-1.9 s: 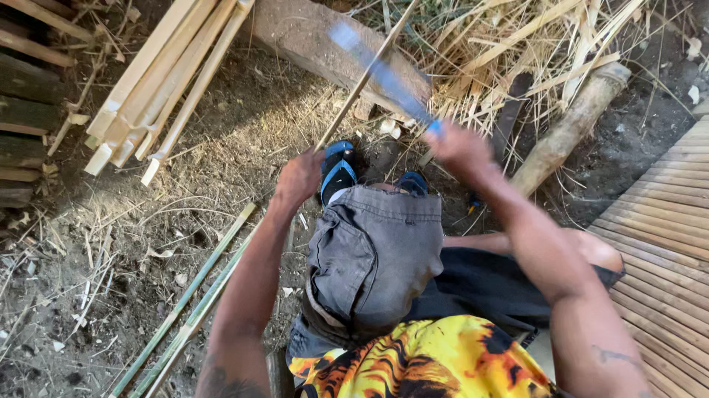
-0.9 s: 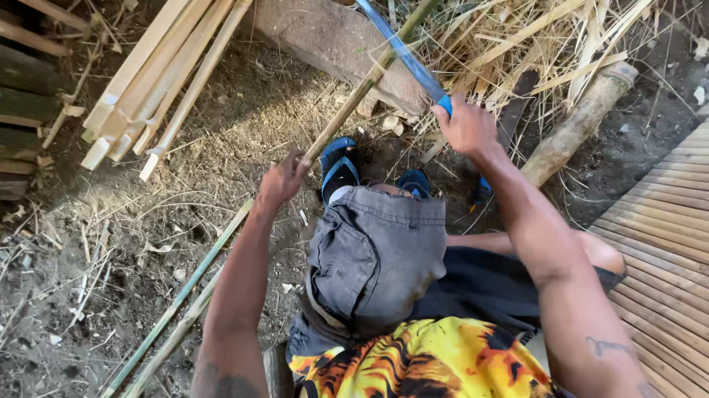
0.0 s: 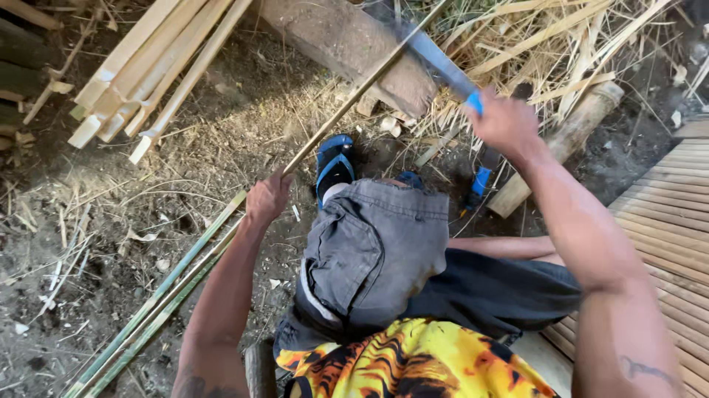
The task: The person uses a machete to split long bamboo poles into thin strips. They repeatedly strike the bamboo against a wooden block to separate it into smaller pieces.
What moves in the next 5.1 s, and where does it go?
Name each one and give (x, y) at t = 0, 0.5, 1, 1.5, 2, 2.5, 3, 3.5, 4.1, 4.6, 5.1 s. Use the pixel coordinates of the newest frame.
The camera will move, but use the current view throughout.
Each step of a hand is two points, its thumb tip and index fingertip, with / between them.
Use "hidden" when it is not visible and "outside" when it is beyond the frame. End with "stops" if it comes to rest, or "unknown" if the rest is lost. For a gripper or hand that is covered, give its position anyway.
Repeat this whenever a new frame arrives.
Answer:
machete with blue handle: (443, 66) (494, 58) (476, 68) (440, 121) (424, 186) (451, 116) (433, 80) (408, 65) (386, 89) (362, 111) (415, 66)
long green-backed bamboo strip: (282, 179) (257, 183) (193, 161) (21, 8) (25, 39) (298, 110) (317, 146) (307, 159) (301, 164) (295, 160) (291, 164)
left hand: (290, 174)/(286, 172) (315, 171)/(317, 169) (201, 121)/(195, 113) outside outside (322, 107)/(300, 107) (322, 141)/(330, 154) (307, 168)/(307, 176) (308, 163)/(302, 168) (305, 160)/(294, 155) (294, 165)/(288, 168)
right hand: (468, 104)/(487, 107) (485, 101)/(502, 104) (464, 115)/(460, 120) (437, 160)/(440, 162) (418, 188)/(422, 184) (440, 172)/(450, 169) (449, 130)/(461, 130) (430, 115)/(448, 116) (429, 135)/(444, 130) (417, 143)/(433, 142) (445, 116)/(457, 120)

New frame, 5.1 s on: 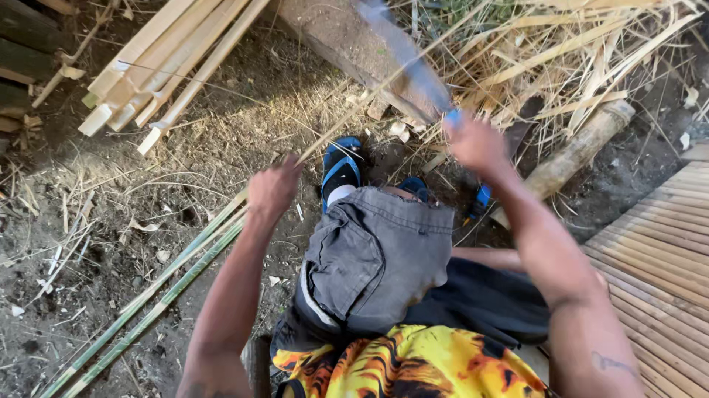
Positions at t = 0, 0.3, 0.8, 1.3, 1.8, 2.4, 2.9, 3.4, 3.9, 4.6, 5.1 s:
machete with blue handle: (421, 75) (440, 76) (528, 46) (350, 148) (491, 66) (428, 75) (448, 67) (440, 74) (461, 65) (441, 86) (411, 95)
long green-backed bamboo strip: (294, 166) (293, 169) (279, 172) (293, 168) (278, 180) (293, 178) (280, 190) (320, 138) (286, 186) (304, 172) (297, 171)
left hand: (297, 167)/(291, 170) (299, 165)/(293, 166) (220, 231)/(215, 230) (314, 154)/(302, 150) (274, 191)/(265, 189) (314, 160)/(308, 169) (279, 199)/(271, 191) (366, 112)/(362, 119) (290, 182)/(290, 179) (333, 159)/(323, 141) (311, 166)/(306, 163)
right hand: (449, 126)/(460, 130) (453, 129)/(468, 132) (520, 84)/(533, 95) (405, 168)/(420, 167) (496, 108)/(506, 113) (445, 124)/(462, 128) (449, 121)/(464, 125) (447, 118)/(464, 115) (468, 106)/(486, 108) (457, 130)/(476, 129) (450, 141)/(465, 141)

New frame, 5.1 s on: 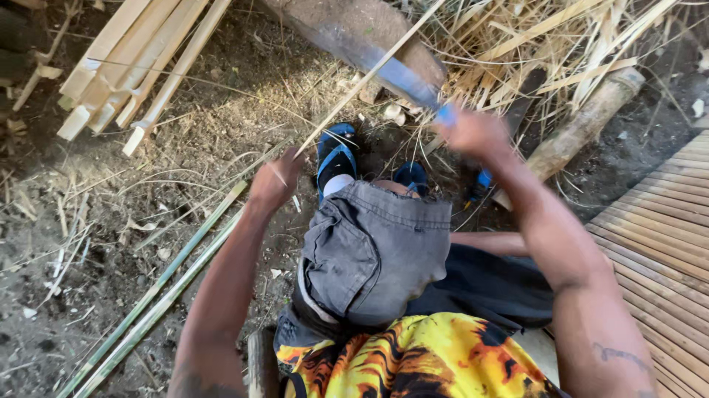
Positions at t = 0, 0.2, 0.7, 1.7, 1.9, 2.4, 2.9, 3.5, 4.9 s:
machete with blue handle: (401, 80) (563, 22) (471, 41) (350, 143) (507, 41) (492, 44) (420, 60) (469, 50) (347, 123)
long green-backed bamboo strip: (288, 166) (274, 183) (280, 181) (285, 178) (286, 178) (279, 172) (272, 177) (290, 158) (297, 168)
left hand: (301, 160)/(297, 157) (273, 191)/(270, 194) (288, 180)/(285, 177) (315, 153)/(307, 167) (301, 172)/(291, 185) (294, 165)/(287, 170) (276, 175)/(272, 173) (364, 108)/(356, 77) (315, 147)/(319, 156)
right hand: (444, 126)/(461, 125) (544, 56)/(549, 72) (474, 87)/(490, 91) (413, 156)/(427, 156) (492, 83)/(496, 97) (483, 96)/(496, 98) (449, 114)/(464, 118) (469, 97)/(482, 105) (400, 147)/(418, 143)

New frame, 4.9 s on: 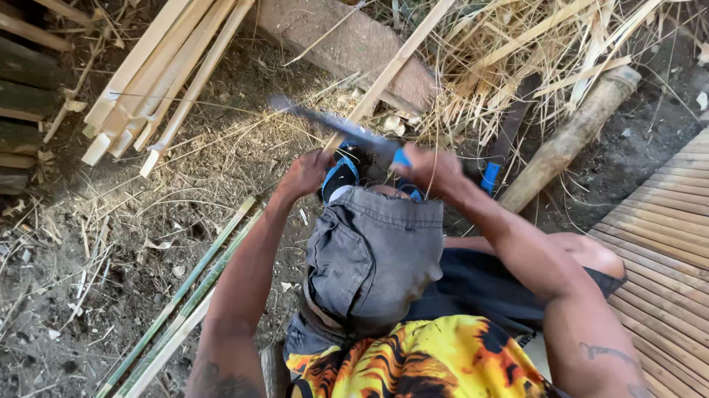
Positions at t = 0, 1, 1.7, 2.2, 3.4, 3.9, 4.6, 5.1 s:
machete with blue handle: (352, 133) (367, 117) (521, 47) (493, 38) (360, 138) (397, 134) (546, 61) (353, 149)
long green-backed bamboo strip: (305, 177) (328, 162) (269, 227) (284, 197) (282, 201) (290, 201) stops
left hand: (322, 157)/(327, 165) (350, 128)/(352, 145) (300, 193)/(299, 189) (307, 174)/(302, 176) (328, 154)/(313, 149) (304, 193)/(290, 191) (317, 184)/(304, 166) (324, 157)/(323, 147)
right hand: (404, 154)/(422, 150) (421, 131)/(438, 130) (518, 85)/(520, 90) (487, 84)/(498, 85) (407, 158)/(425, 155) (454, 132)/(468, 123) (540, 93)/(534, 107) (406, 169)/(424, 161)

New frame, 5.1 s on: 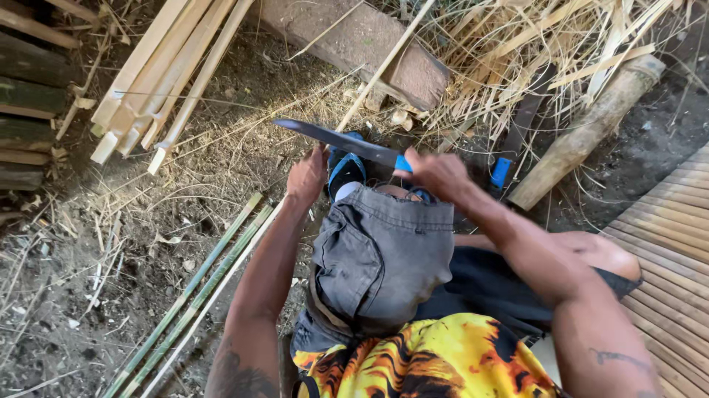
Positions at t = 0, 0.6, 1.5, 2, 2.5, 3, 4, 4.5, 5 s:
machete with blue handle: (352, 145) (361, 115) (356, 134) (381, 111) (408, 87) (380, 94) (408, 75) (413, 80) (484, 71)
long green-backed bamboo strip: (288, 197) (302, 178) (272, 201) (244, 233) (184, 322) (152, 364) (175, 310) stops
bunch of thin bamboo shavings: hidden hidden hidden hidden hidden hidden (273, 162) (260, 115) (401, 25)
left hand: (323, 154)/(322, 143) (333, 136)/(332, 143) (298, 174)/(300, 171) (313, 163)/(301, 143) (310, 173)/(303, 159) (268, 225)/(264, 226) (264, 177)/(258, 161) (255, 148)/(255, 148) (385, 55)/(375, 47)
right hand: (406, 165)/(425, 155) (408, 142)/(426, 142) (409, 150)/(427, 145) (468, 100)/(468, 114) (429, 129)/(440, 138) (404, 143)/(418, 151) (419, 127)/(423, 138) (426, 128)/(425, 141) (462, 133)/(454, 142)

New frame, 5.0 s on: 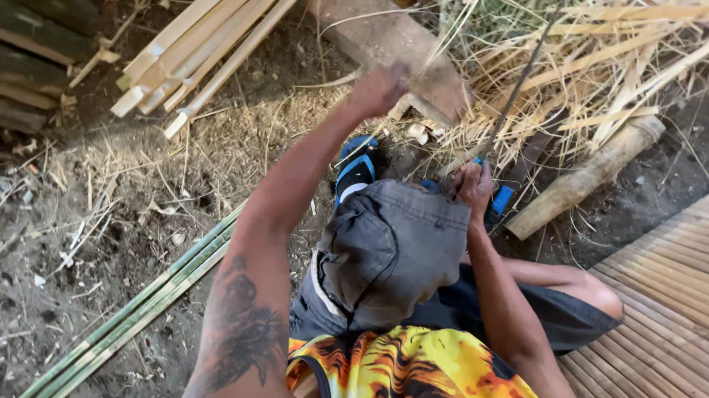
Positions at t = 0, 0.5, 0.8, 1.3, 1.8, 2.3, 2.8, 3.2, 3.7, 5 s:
machete with blue handle: (505, 111) (472, 113) (455, 122) (448, 99) (446, 92) (455, 95) (428, 170) (498, 126) (455, 103) (504, 121)
bunch of thin bamboo shavings: hidden (424, 101) (415, 102) (340, 143) (292, 140) (314, 35) hidden hidden hidden hidden
left hand: (415, 78)/(406, 68) (414, 114)/(393, 81) (400, 106)/(401, 103) (333, 133)/(331, 121) (306, 144)/(310, 135) (295, 47)/(299, 41) (549, 44)/(561, 28) (579, 106)/(602, 87) (253, 100)/(234, 72) (477, 10)/(491, 2)
right hand: (475, 165)/(464, 172) (458, 160)/(451, 161) (450, 149)/(443, 155) (446, 148)/(435, 159) (437, 145)/(429, 155) (436, 151)/(429, 160) (422, 171)/(420, 173) (486, 166)/(478, 177) (447, 158)/(438, 166) (485, 161)/(477, 167)

